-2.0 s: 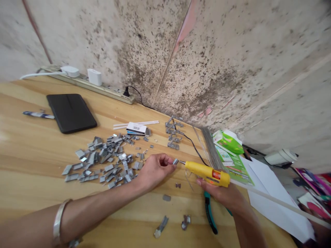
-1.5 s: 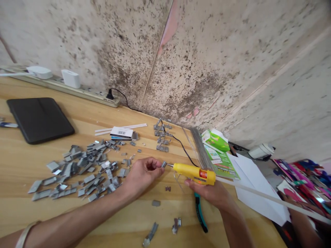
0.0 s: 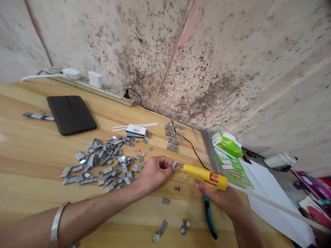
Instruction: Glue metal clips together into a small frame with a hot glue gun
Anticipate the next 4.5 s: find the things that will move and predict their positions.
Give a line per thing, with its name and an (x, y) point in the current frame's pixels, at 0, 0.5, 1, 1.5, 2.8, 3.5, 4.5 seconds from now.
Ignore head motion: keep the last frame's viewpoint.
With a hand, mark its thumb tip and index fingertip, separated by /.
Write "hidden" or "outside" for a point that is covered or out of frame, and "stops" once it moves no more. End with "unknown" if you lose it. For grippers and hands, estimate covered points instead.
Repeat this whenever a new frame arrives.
yellow hot glue gun: (206, 176) (206, 177) (206, 176) (207, 175) (209, 163) stops
silver metal clip strip: (175, 165) (175, 165) (175, 165) (176, 165) (179, 161) (179, 156) (176, 165)
long white glue stick: (279, 207) (280, 208) (281, 209) (281, 210) (273, 189) (245, 167) (258, 168)
left hand: (177, 169)/(174, 170) (177, 169)/(174, 170) (177, 169)/(173, 169) (177, 169)/(173, 169) (178, 166)/(172, 165) (178, 161)/(174, 160) (180, 164)/(177, 167)
right hand: (197, 183)/(199, 184) (198, 182)/(199, 183) (198, 181)/(200, 184) (198, 181)/(200, 183) (203, 174)/(200, 168) (215, 166)/(206, 173) (207, 169)/(211, 179)

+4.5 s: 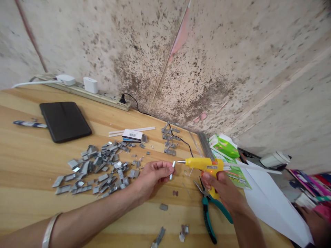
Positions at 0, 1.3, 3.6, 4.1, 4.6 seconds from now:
yellow hot glue gun: (206, 167) (203, 169) hidden hidden (225, 162)
silver metal clip strip: (172, 169) (175, 165) (191, 183) stops
long white glue stick: (252, 169) (259, 169) outside outside outside
left hand: (177, 168)/(175, 171) (176, 170)/(170, 171) (281, 219)/(262, 222) (284, 221)/(265, 222) (264, 212)/(239, 215)
right hand: (204, 172)/(209, 182) (199, 175)/(194, 171) unknown

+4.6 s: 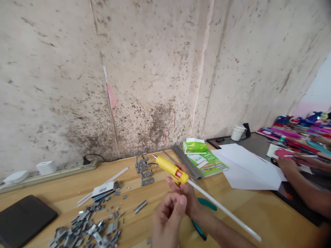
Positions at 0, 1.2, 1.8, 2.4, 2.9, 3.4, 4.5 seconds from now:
yellow hot glue gun: (172, 170) (157, 169) (158, 168) (160, 168) (161, 169) (162, 169) (166, 178)
long white glue stick: (222, 209) (217, 186) (221, 187) (227, 187) (221, 179) (219, 179) (201, 181)
left hand: (183, 195)/(183, 206) (158, 172)/(159, 170) (164, 177)/(163, 166) (164, 179)/(165, 174) (167, 181)/(167, 175) (167, 181)/(167, 176) (171, 200)/(166, 190)
right hand: (164, 178)/(161, 173) (184, 172)/(176, 164) (187, 174)/(179, 167) (186, 175)/(181, 169) (189, 174)/(180, 172) (187, 172)/(179, 174) (165, 179)/(163, 176)

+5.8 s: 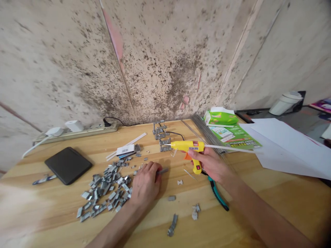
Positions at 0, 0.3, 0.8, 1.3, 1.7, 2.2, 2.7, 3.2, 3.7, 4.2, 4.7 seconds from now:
silver metal clip strip: (162, 172) (164, 174) (164, 175) (164, 165) (160, 163) (159, 165) (160, 165) (161, 165) (162, 167) (163, 169) (162, 171)
long white glue stick: (230, 149) (233, 146) (231, 142) (230, 136) (232, 131) (242, 131) (241, 130) (242, 130) (243, 128) (245, 127) (246, 126)
left hand: (157, 174)/(161, 171) (158, 178)/(161, 174) (162, 176)/(163, 176) (163, 168)/(162, 169) (161, 166)/(161, 168) (161, 167)/(161, 170) (162, 168)/(162, 171) (162, 167)/(162, 171) (163, 170)/(163, 172) (162, 172)/(163, 173) (162, 174)/(163, 172)
right hand: (188, 152)/(186, 146) (188, 157)/(185, 147) (188, 160)/(187, 156) (191, 156)/(187, 152) (192, 155)/(187, 150) (190, 159)/(186, 145) (191, 158)/(186, 152) (191, 158)/(186, 150) (192, 159)/(187, 147) (193, 160)/(188, 147) (194, 160)/(188, 149)

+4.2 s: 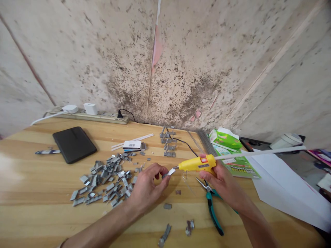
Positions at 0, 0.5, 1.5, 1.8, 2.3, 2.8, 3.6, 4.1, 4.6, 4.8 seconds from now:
yellow hot glue gun: (199, 164) (199, 165) (201, 166) (200, 167) (201, 167) (200, 167) (201, 165) (206, 158) (205, 152) (204, 151)
silver metal clip strip: (170, 172) (170, 174) (172, 175) (173, 175) (172, 176) (171, 172) (169, 168) (167, 163) (163, 156) (163, 157)
long white glue stick: (259, 153) (261, 152) (261, 150) (261, 149) (261, 149) (263, 150) (263, 151) (244, 151) (229, 148) (227, 149)
left hand: (167, 176)/(167, 177) (167, 177)/(168, 176) (166, 179)/(169, 177) (166, 180)/(169, 177) (166, 180)/(169, 177) (166, 176)/(168, 174) (165, 173)/(166, 171) (165, 168)/(163, 168) (161, 163)/(158, 159) (162, 163)/(157, 159)
right hand: (202, 171)/(197, 157) (203, 172)/(197, 159) (204, 172)/(200, 161) (204, 172)/(201, 161) (204, 172)/(201, 162) (204, 172)/(201, 165) (203, 171)/(199, 162) (208, 163)/(202, 159) (206, 159)/(207, 151) (204, 157)/(207, 151)

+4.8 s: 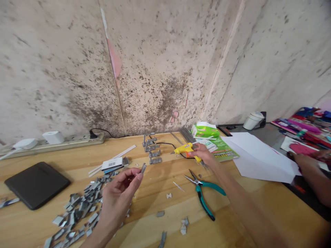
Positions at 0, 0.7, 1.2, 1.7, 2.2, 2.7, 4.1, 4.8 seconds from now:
silver metal clip strip: (143, 169) (145, 170) (150, 171) (153, 180) (156, 185) (162, 178) (156, 153) (156, 155)
left hand: (142, 175)/(139, 172) (145, 176)/(141, 173) (149, 175)/(151, 176) (151, 180)/(156, 182) (153, 185)/(159, 186) (154, 184)/(159, 183) (149, 159)/(150, 154) (151, 160)/(152, 156)
right hand: (188, 154)/(190, 148) (190, 154)/(192, 149) (158, 174)/(150, 170) (158, 184)/(147, 177) (159, 190)/(151, 184) (164, 185)/(159, 180) (158, 157)/(159, 153) (157, 156)/(159, 154)

